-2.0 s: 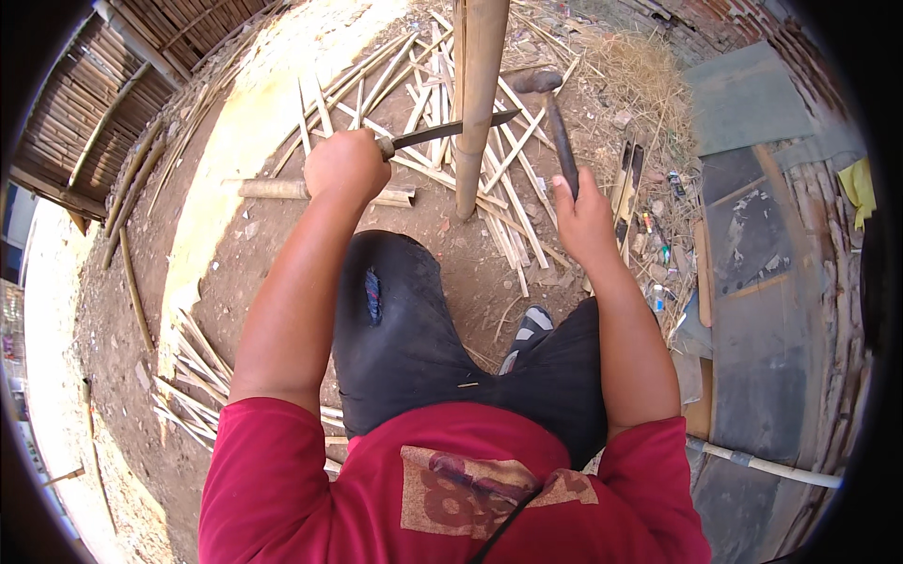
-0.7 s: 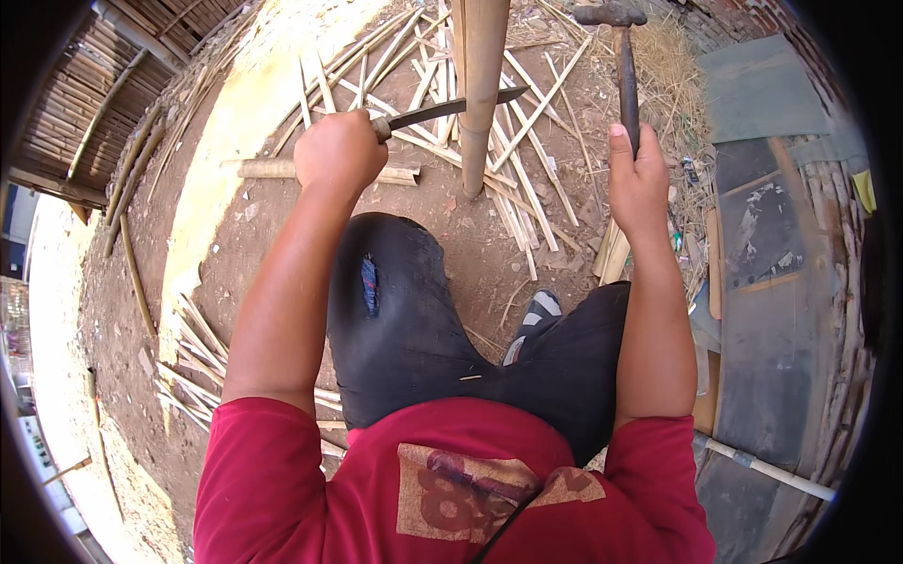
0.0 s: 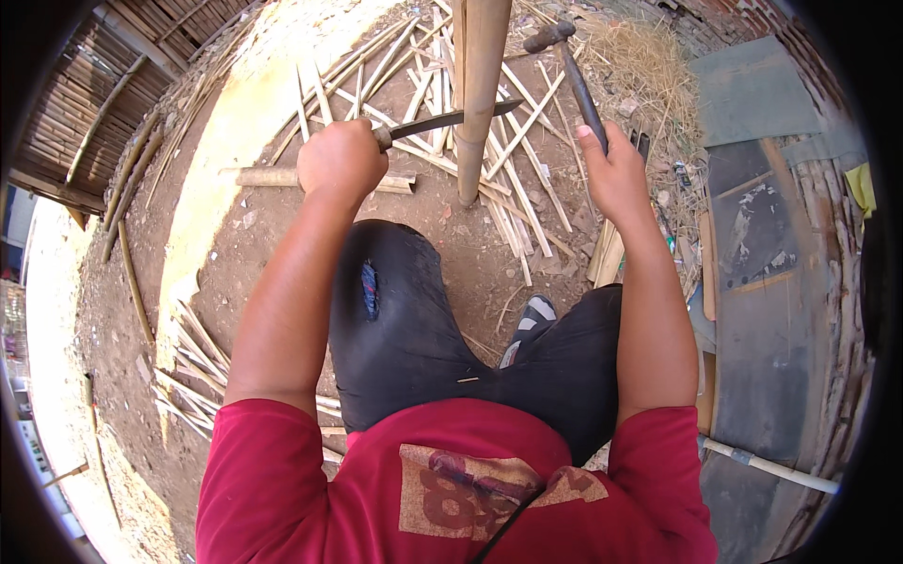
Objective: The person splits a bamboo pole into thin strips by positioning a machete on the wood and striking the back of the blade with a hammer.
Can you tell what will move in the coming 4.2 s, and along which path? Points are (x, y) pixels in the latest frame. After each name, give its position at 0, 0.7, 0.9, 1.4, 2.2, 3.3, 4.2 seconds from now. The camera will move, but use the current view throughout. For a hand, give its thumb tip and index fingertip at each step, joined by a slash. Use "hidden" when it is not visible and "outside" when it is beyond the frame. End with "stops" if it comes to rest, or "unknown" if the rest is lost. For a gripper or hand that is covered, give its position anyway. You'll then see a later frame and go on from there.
hammer with dark handle: (578, 82) (584, 85) (546, 125) (563, 101) (594, 81) (578, 78) (583, 139)
machete with wooden handle: (426, 124) (420, 126) (428, 124) (419, 127) (415, 130) (407, 132) (427, 120)
thick partly split bamboo pole: (478, 93) (471, 94) (480, 92) (469, 92) (464, 95) (454, 97) (479, 90)
left hand: (371, 153)/(362, 146) (363, 154)/(358, 148) (373, 147)/(361, 145) (361, 153)/(354, 149) (358, 158)/(352, 152) (351, 156)/(346, 151) (372, 146)/(360, 141)
right hand: (581, 132)/(587, 147) (580, 137)/(588, 150) (563, 160)/(576, 175) (568, 149)/(578, 159) (586, 132)/(593, 146) (574, 132)/(584, 145) (574, 195)/(574, 205)

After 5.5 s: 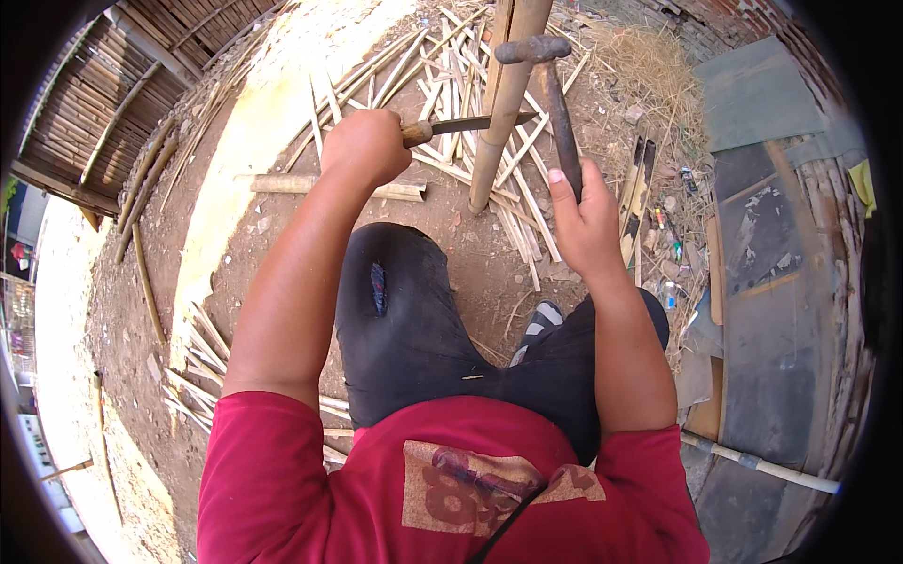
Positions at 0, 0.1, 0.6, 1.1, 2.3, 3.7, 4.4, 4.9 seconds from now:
hammer with dark handle: (557, 110) (576, 100) (504, 150) (537, 112) (536, 108) (513, 107) (509, 125) (517, 121)
machete with wooden handle: (451, 125) (458, 126) (455, 132) (442, 136) (440, 143) (434, 148) stops
thick partly split bamboo pole: (506, 102) (512, 102) (514, 99) (499, 106) (496, 109) stops
left hand: (397, 152)/(390, 141) (401, 154)/(393, 142) (400, 159)/(392, 149) (395, 163)/(384, 155) (392, 171)/(384, 166) (390, 180)/(381, 175) stops
right hand: (551, 175)/(560, 178) (550, 172)/(557, 175) (521, 197)/(535, 193) (535, 179)/(546, 177) (523, 190)/(536, 191) (516, 178)/(531, 174) (522, 191)/(530, 186) (522, 195)/(532, 186)

